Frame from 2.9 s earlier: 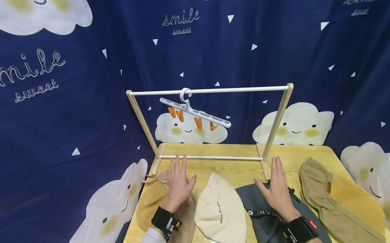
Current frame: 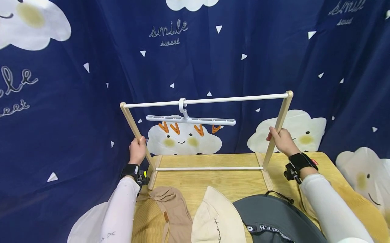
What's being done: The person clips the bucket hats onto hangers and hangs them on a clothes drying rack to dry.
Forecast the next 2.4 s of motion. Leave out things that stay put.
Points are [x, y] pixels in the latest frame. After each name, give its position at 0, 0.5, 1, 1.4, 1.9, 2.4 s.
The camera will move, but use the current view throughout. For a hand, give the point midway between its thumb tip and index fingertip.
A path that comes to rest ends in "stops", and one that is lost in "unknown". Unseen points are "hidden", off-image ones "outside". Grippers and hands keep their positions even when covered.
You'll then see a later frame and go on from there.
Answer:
wooden drying rack with white rails: [206, 101] [212, 100] [219, 100] [224, 99] [230, 98] [238, 99]
left hand: [146, 138] [150, 138] [156, 139] [159, 139] [163, 139] [168, 139]
right hand: [271, 133] [277, 133] [283, 132] [287, 132] [292, 132] [298, 132]

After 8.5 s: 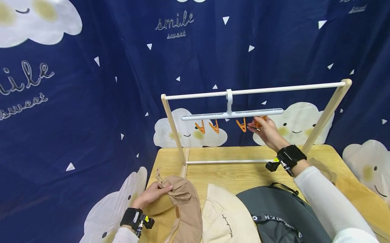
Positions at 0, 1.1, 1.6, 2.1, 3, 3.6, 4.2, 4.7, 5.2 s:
pale blue hanger with orange clips: [232, 115] [231, 115] [227, 115] [224, 115] [224, 117] [222, 116] [219, 116] [215, 116] [215, 115]
tan sun hat with straw brim and ties: [178, 210] [177, 210] [178, 206] [181, 200] [190, 189] [196, 186] [207, 181] [216, 170] [224, 168]
left hand: [170, 189] [171, 191] [169, 188] [169, 185] [182, 161] [194, 159] [204, 158] [212, 150] [222, 150]
right hand: [256, 118] [263, 120] [257, 124] [253, 125] [251, 125] [248, 125] [245, 127] [241, 127] [241, 126]

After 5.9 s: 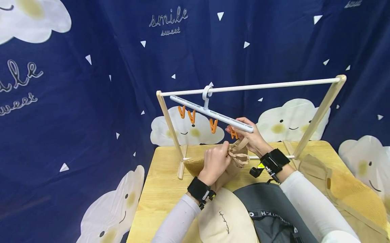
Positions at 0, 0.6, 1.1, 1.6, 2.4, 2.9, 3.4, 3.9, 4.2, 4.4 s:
pale blue hanger with orange clips: [209, 113] [210, 112] [212, 112] [213, 112] [212, 113] [215, 110] [217, 108] stops
tan sun hat with straw brim and ties: [230, 167] [233, 167] [236, 162] [242, 161] [250, 156] [248, 153] [244, 153] [242, 156] [239, 165] [237, 170]
left hand: [228, 151] [230, 150] [234, 145] [238, 144] [242, 137] [244, 134] [244, 138] [250, 138] [247, 137] [244, 138]
right hand: [235, 124] [236, 125] [237, 125] [239, 125] [243, 122] [246, 123] [246, 124] [253, 124] [260, 125] [261, 122]

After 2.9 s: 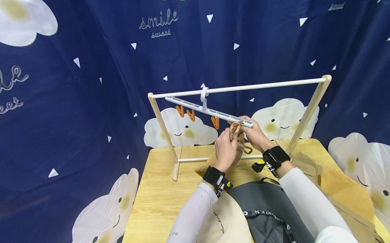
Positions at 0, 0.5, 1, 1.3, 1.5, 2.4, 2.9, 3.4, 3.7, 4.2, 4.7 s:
pale blue hanger with orange clips: [208, 111] [210, 109] [211, 109] [212, 108] [212, 109] [211, 107] [211, 107] [211, 107] [214, 107] [219, 107] [219, 110]
tan sun hat with straw brim and ties: [236, 153] [233, 153] [232, 156] [228, 164] [226, 169] [226, 156] stops
left hand: [236, 134] [236, 138] [242, 137] [239, 137] [236, 138] [211, 158] [214, 181] [216, 195] [215, 197] [212, 196] [207, 201]
right hand: [238, 123] [238, 124] [245, 124] [251, 125] [252, 122] [205, 132] [207, 130] [219, 128] [223, 121] [228, 122] [236, 116]

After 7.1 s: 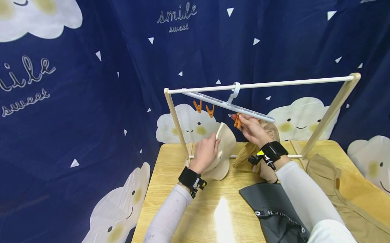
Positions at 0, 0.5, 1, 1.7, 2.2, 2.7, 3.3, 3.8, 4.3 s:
cream bucket hat with script embroidery: [219, 154] [223, 158] [223, 159] [222, 162] [226, 159] [232, 150] [238, 142] [241, 143] [242, 142]
left hand: [219, 140] [227, 140] [229, 138] [231, 133] [233, 133] [233, 133] [233, 134] [238, 133] [238, 141]
right hand: [240, 115] [238, 116] [235, 116] [238, 116] [238, 116] [241, 118] [249, 125] [247, 131] [253, 134]

